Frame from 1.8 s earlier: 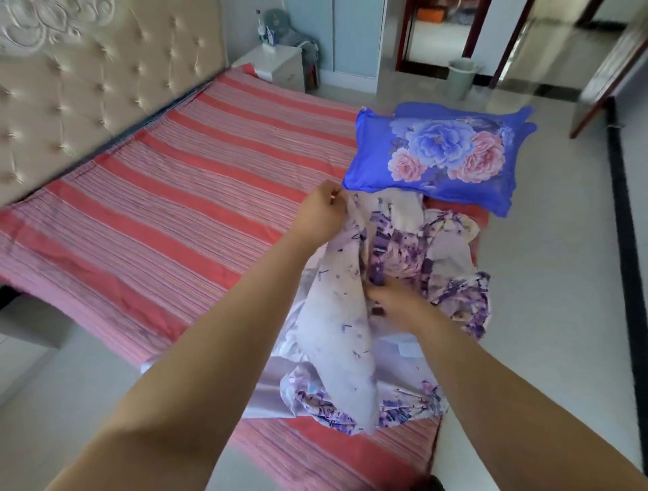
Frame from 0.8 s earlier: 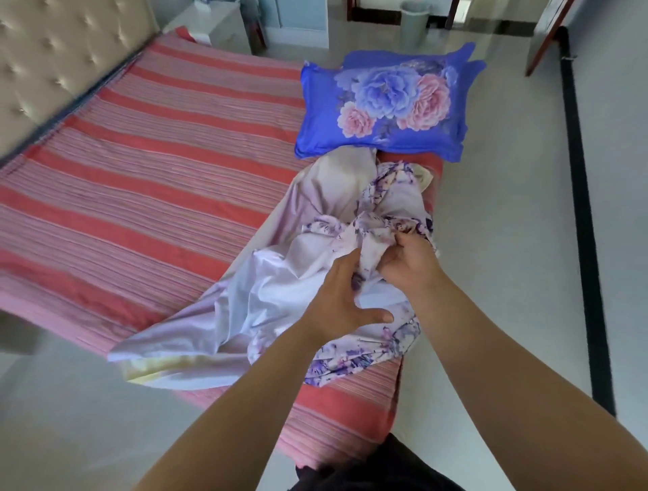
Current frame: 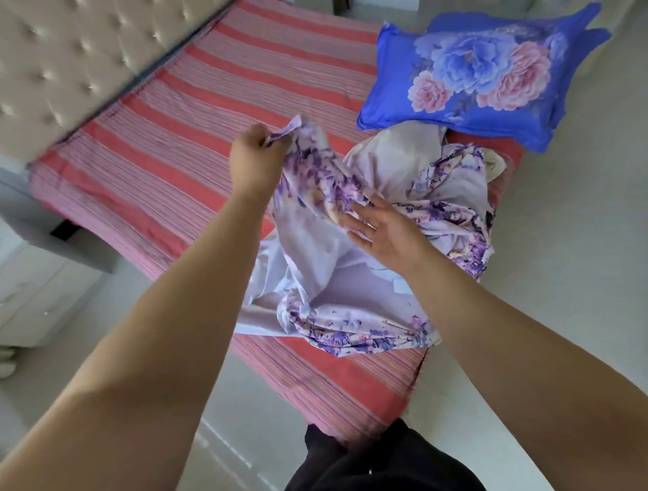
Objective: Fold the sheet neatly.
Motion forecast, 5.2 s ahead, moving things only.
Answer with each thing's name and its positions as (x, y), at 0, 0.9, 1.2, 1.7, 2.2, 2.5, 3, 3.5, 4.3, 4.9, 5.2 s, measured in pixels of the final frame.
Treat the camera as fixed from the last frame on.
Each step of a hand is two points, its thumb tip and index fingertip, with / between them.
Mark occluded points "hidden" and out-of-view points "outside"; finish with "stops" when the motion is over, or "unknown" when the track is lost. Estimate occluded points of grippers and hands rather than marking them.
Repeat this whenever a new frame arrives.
lavender floral sheet: (344, 248) (340, 250) (331, 251) (342, 242) (369, 250) (373, 263) (300, 270) (279, 328) (282, 442) (311, 464) (296, 467)
left hand: (289, 146)/(278, 153) (272, 256)/(271, 267) (257, 260)/(255, 257) (316, 302)/(320, 279) (353, 289)/(337, 299) (316, 289)/(301, 299) (350, 301)/(350, 304) (284, 309)/(318, 314) (293, 350)/(275, 397) (275, 354)/(240, 446) (181, 407)/(170, 465)
right hand: (359, 211)/(366, 197) (282, 322)/(286, 315) (298, 308)/(298, 309) (339, 291)/(332, 295) (382, 294)/(382, 276) (469, 288)/(455, 278) (385, 301)/(384, 296) (403, 331)/(389, 323) (296, 360)/(322, 373) (298, 405)/(347, 384) (297, 383)/(358, 402)

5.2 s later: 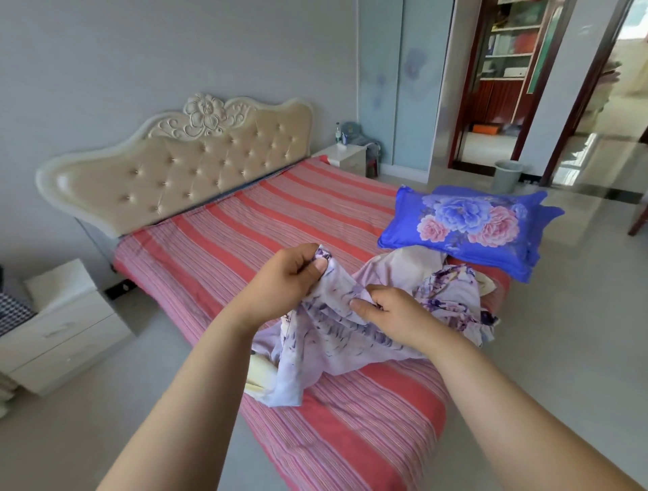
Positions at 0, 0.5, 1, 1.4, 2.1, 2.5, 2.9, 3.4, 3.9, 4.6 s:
lavender floral sheet: (349, 324) (295, 336) (222, 419) (248, 385) (286, 342) (235, 349) (120, 372) (147, 399) (214, 372) (212, 382)
left hand: (324, 259)/(314, 280) (211, 268)/(208, 295) (70, 396)/(64, 440) (56, 366)/(54, 406) (81, 314)/(106, 330) (32, 337)/(51, 350) outside outside (151, 419)/(150, 405) (126, 398)/(104, 409)
right hand: (349, 301)/(378, 314) (321, 311)/(341, 315) (238, 405)/(252, 395) (251, 418)/(267, 408) (299, 358)/(303, 357) (273, 318)/(278, 323) (146, 341)/(159, 350) (189, 378)/(199, 385) (144, 394)/(141, 403) (179, 407)/(180, 403)

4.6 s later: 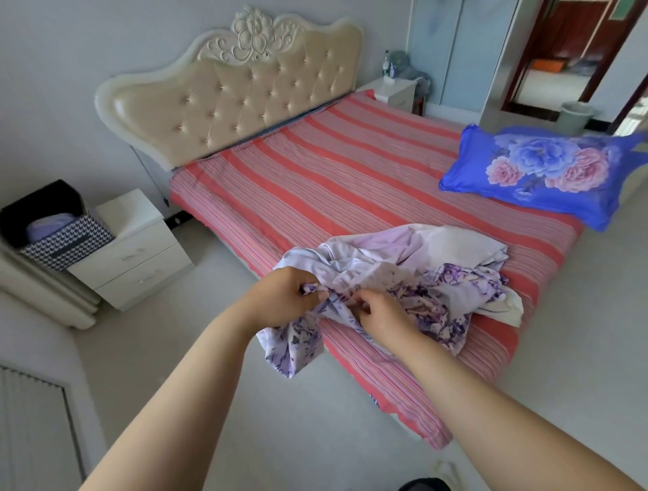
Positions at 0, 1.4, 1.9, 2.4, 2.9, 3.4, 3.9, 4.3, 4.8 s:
lavender floral sheet: (390, 283) (395, 239) (368, 221) (311, 187) (293, 144) (302, 77) (313, 53) (288, 77) (295, 124)
left hand: (323, 290)/(300, 298) (332, 172)/(326, 177) (316, 127)/(312, 134) (267, 100)/(265, 107) outside/(269, 8) outside outside outside (248, 3)/(247, 5)
right hand: (351, 305)/(347, 303) (378, 266)/(380, 271) (394, 242)/(398, 249) (377, 156)/(379, 154) (341, 145)/(338, 149) outside outside outside (368, 20)/(370, 20)

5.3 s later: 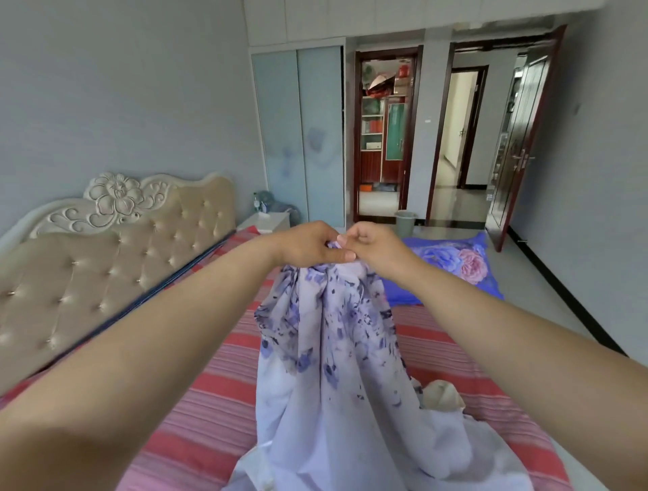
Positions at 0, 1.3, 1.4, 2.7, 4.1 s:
lavender floral sheet: (339, 390) (362, 432) (363, 427) (395, 389) (336, 169)
left hand: (354, 255)/(332, 260) (260, 246)/(251, 259) (256, 262)/(244, 278) (278, 202)/(270, 211) outside/(197, 24)
right hand: (339, 237)/(345, 244) (408, 363)/(432, 377) (425, 344)/(448, 356) (460, 355)/(488, 348) outside

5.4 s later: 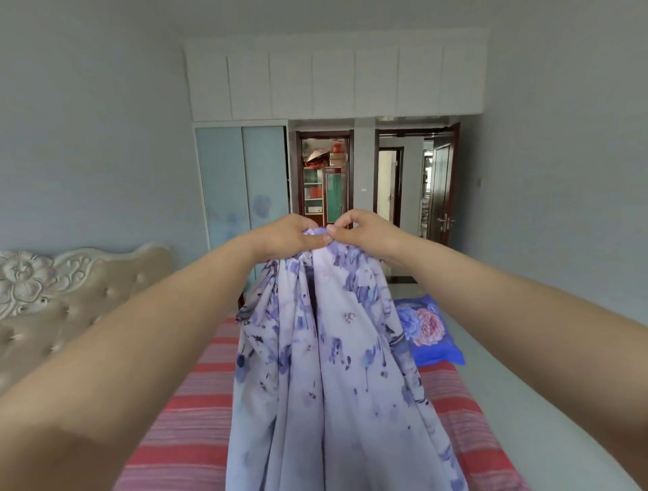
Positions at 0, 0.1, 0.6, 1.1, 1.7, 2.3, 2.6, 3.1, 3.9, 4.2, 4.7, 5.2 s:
lavender floral sheet: (329, 375) (326, 380) (327, 411) outside outside hidden hidden hidden hidden hidden hidden hidden
left hand: (333, 235)/(314, 248) (329, 234)/(311, 248) (316, 238)/(302, 255) (363, 233)/(346, 257) (565, 269)/(524, 345) unknown
right hand: (325, 228)/(335, 238) (331, 251)/(339, 241) (359, 331)/(373, 323) (431, 365)/(442, 384) outside outside unknown

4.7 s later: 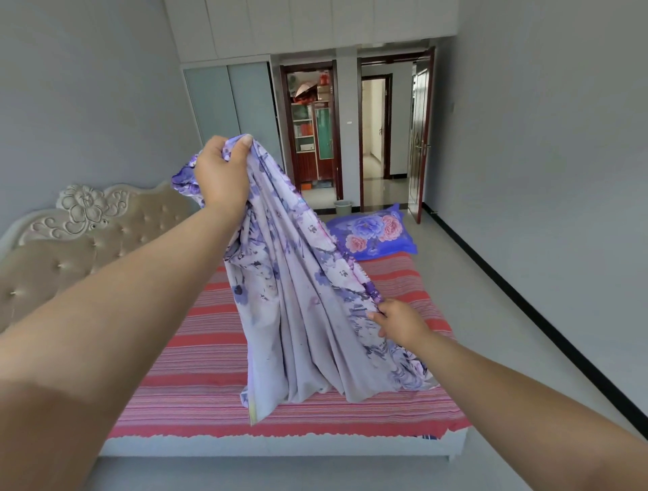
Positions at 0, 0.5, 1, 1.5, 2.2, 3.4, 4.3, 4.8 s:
lavender floral sheet: (304, 304) (347, 300) (403, 256) (367, 283) (325, 307) (327, 318) (307, 322) (320, 322)
left hand: (248, 137)/(229, 159) (246, 157)/(233, 180) outside/(319, 23) (224, 111)/(202, 137) (214, 148)/(186, 163) (352, 166)/(334, 172) (306, 176)/(287, 184) (322, 177)/(315, 185)
right hand: (369, 313)/(387, 323) (498, 181)/(494, 199) outside (503, 90)/(548, 102) (488, 187)/(461, 204) (361, 198)/(365, 197) (342, 289)/(363, 294) (353, 296)/(361, 300)

